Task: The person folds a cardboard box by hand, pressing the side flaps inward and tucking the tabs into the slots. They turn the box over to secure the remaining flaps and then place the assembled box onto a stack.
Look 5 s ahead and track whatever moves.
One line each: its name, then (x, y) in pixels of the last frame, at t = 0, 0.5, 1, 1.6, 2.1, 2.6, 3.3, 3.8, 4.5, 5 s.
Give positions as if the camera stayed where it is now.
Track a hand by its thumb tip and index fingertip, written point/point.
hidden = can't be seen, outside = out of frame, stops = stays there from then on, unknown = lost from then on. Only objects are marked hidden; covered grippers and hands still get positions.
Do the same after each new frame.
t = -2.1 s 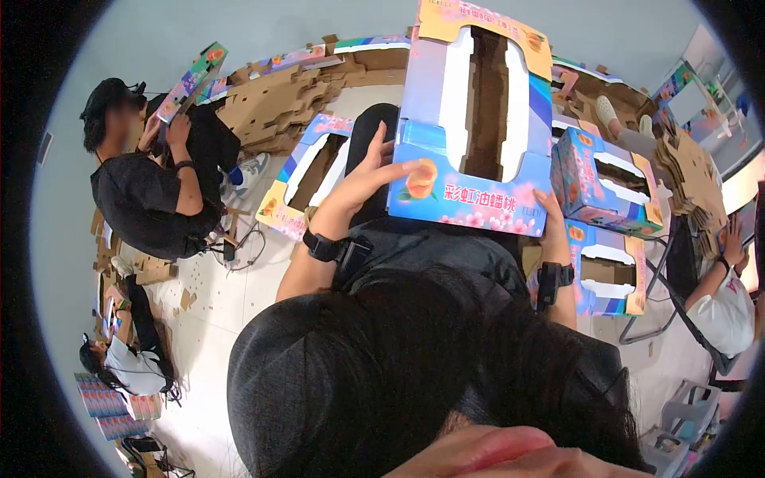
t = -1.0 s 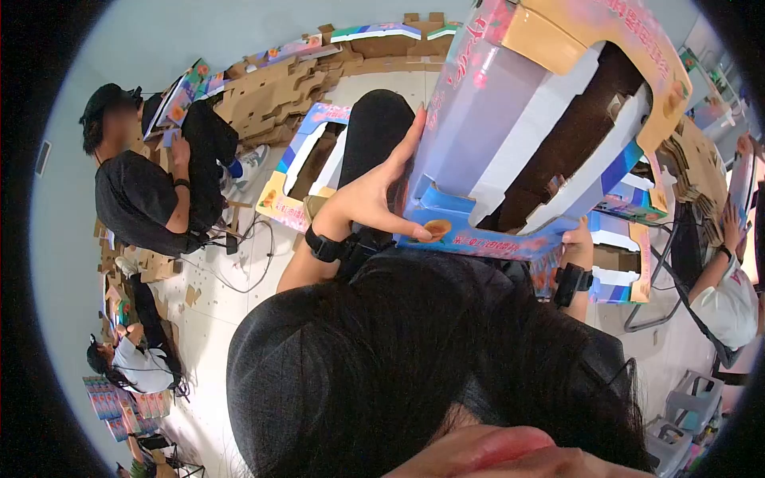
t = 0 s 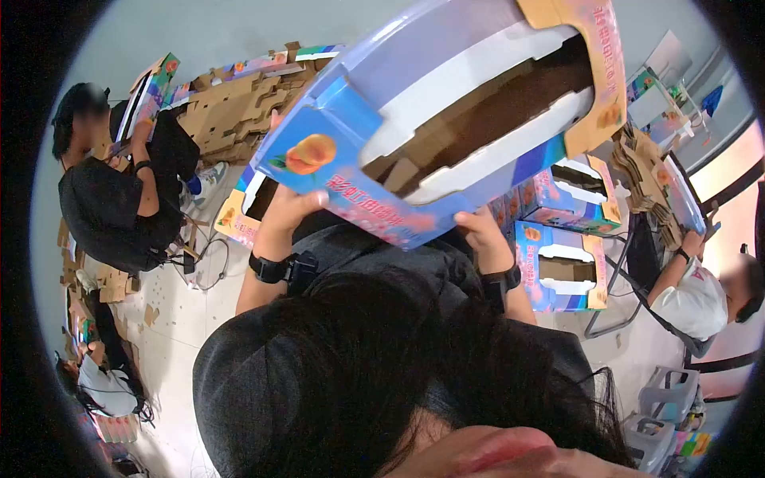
colorful peach-print cardboard box: (448, 125) (442, 153) (439, 157) (439, 141) (485, 153) (443, 145) (456, 153) (597, 221) (577, 262) (572, 257)
left hand: (315, 196)/(305, 149) (310, 182)/(310, 147) (322, 175)/(316, 145) (318, 168)/(316, 136) (331, 230)/(370, 165) (372, 189)/(372, 170) (334, 158)/(365, 165) (344, 166)/(377, 173) (354, 177)/(379, 179) (355, 182)/(379, 181)
right hand: (450, 215)/(448, 182) (479, 223)/(471, 199) (533, 204)/(504, 181) (541, 162)/(516, 149) (592, 136)/(577, 120) (466, 213)/(477, 166) (452, 249)/(471, 206) (557, 262)/(591, 249) (541, 280)/(566, 276) (537, 275)/(564, 267)

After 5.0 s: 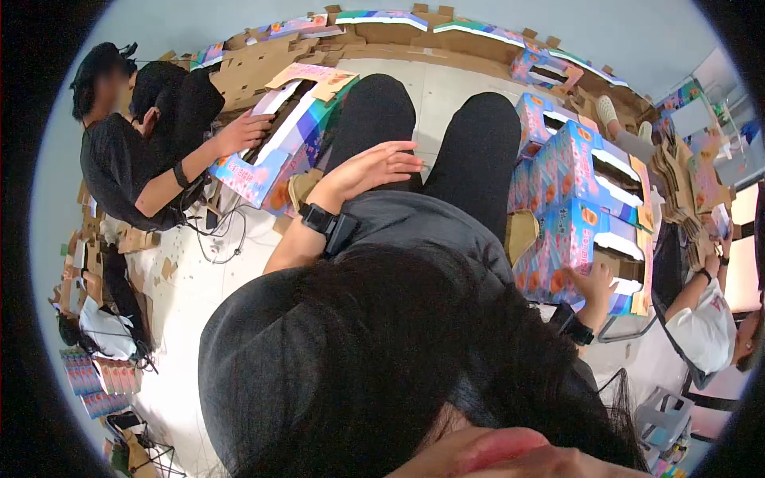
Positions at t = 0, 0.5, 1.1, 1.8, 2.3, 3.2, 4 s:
colorful peach-print cardboard box: (282, 134) (282, 134) (282, 134) (279, 130) (280, 122) (444, 85) (449, 116)
left hand: (390, 144)/(416, 146) (389, 144)/(414, 145) (313, 119)/(318, 100) (275, 145)/(266, 137) (276, 136)/(264, 141) (417, 111)/(398, 97) (413, 170)/(404, 157)
right hand: (566, 269)/(594, 265) (563, 270)/(589, 259) (573, 250)/(586, 253) (549, 247)/(561, 247) (548, 246)/(561, 246) (493, 130)/(510, 100) (556, 117)/(580, 82)

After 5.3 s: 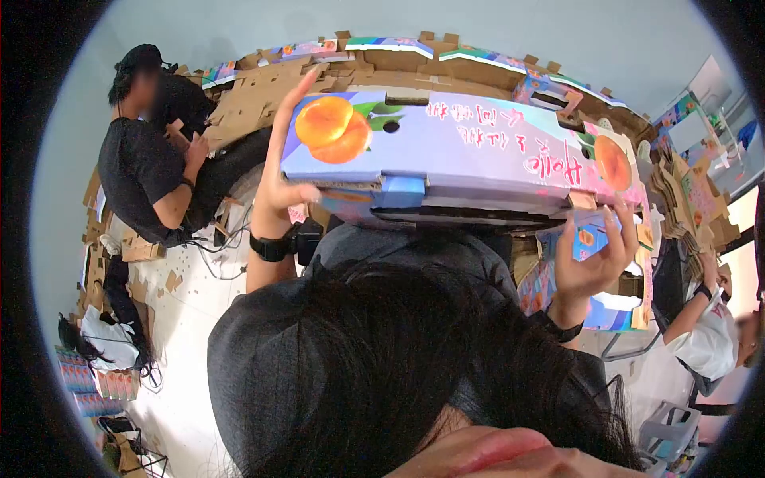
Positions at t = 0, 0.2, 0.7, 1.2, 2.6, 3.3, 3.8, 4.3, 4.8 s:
colorful peach-print cardboard box: (460, 161) (454, 145) (421, 115) (387, 89) (499, 117) (507, 133) (479, 126) (492, 132) (501, 134)
left hand: (315, 194)/(309, 82) (304, 119)/(315, 71) (237, 118)/(262, 91) (220, 139)/(241, 113) (395, 180)/(393, 143) (400, 188)/(404, 150) (398, 158)/(380, 135) (405, 174)/(389, 135) (406, 198)/(400, 146)
right hand: (572, 224)/(599, 208) (560, 231)/(567, 221) (455, 228)/(440, 187) (397, 180)/(421, 131) (525, 204)/(533, 171) (528, 216)/(543, 186) (522, 180)/(529, 164) (531, 184)/(532, 172) (539, 194)/(538, 183)

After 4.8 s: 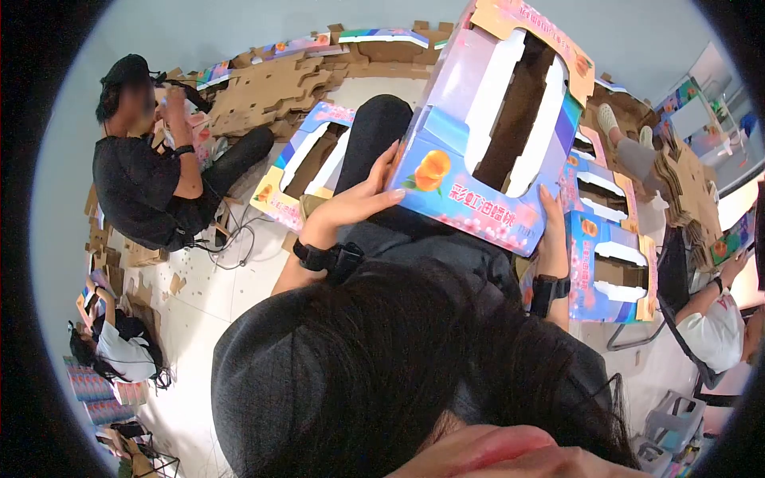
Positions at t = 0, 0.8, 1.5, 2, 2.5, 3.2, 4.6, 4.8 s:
colorful peach-print cardboard box: (500, 125) (485, 124) (497, 130) (486, 125) (485, 128) (569, 112) (605, 186) (605, 186)
left hand: (403, 197)/(396, 142) (366, 207)/(334, 109) (378, 148)/(344, 90) (360, 127)/(360, 122) (349, 130)/(360, 122) (297, 119)/(313, 113) (347, 189)/(334, 181) (349, 191)/(334, 182)
right hand: (541, 187)/(540, 174) (501, 202)/(513, 171) (469, 236)/(472, 176) (436, 238)/(469, 146) (444, 234)/(453, 156) (525, 172)/(564, 112) (484, 177)/(496, 141) (463, 191)/(466, 154)

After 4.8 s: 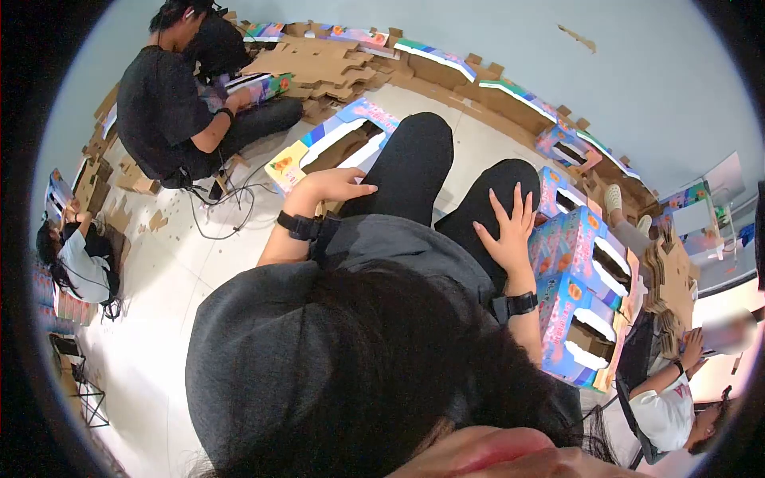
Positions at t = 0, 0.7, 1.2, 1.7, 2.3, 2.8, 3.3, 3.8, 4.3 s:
colorful peach-print cardboard box: (335, 146) (335, 146) (335, 146) (335, 146) (321, 66) (480, 82) (494, 148) (494, 173) (498, 154)
left hand: (375, 191)/(360, 178) (390, 165)/(398, 160) (295, 160)/(285, 159) (302, 170)/(276, 175) (273, 123)/(256, 124) (358, 86)/(315, 64) (398, 135)/(342, 76) (397, 178)/(353, 115) (431, 169)/(338, 67)

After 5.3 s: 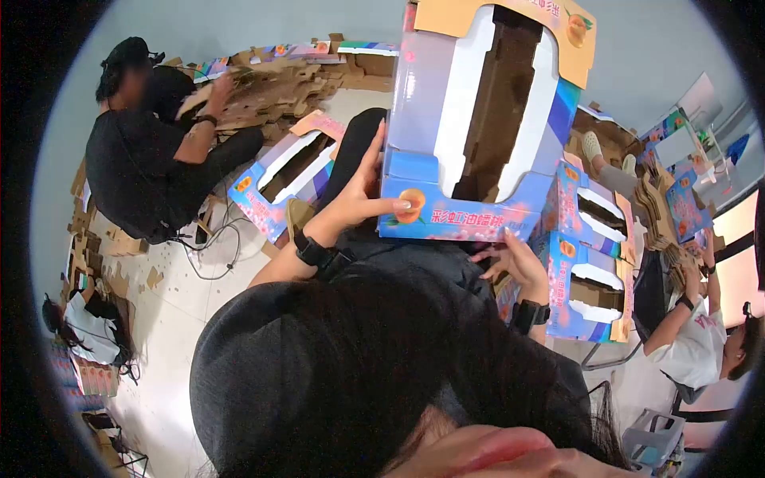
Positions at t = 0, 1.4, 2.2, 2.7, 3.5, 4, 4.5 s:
colorful peach-print cardboard box: (484, 119) (492, 129) (522, 138) (595, 170) (601, 200) stops
left hand: (407, 205)/(383, 126) (383, 222)/(380, 163) (379, 218)/(376, 153) (376, 206)/(374, 150) (380, 206)/(380, 154) (381, 205)/(383, 158) (386, 208)/(387, 163)
right hand: (508, 228)/(481, 231) (446, 233)/(473, 225) (477, 209)/(500, 212) (595, 180)/(597, 198) (584, 217)/(610, 213) (577, 230)/(601, 203) (569, 218)/(594, 196)

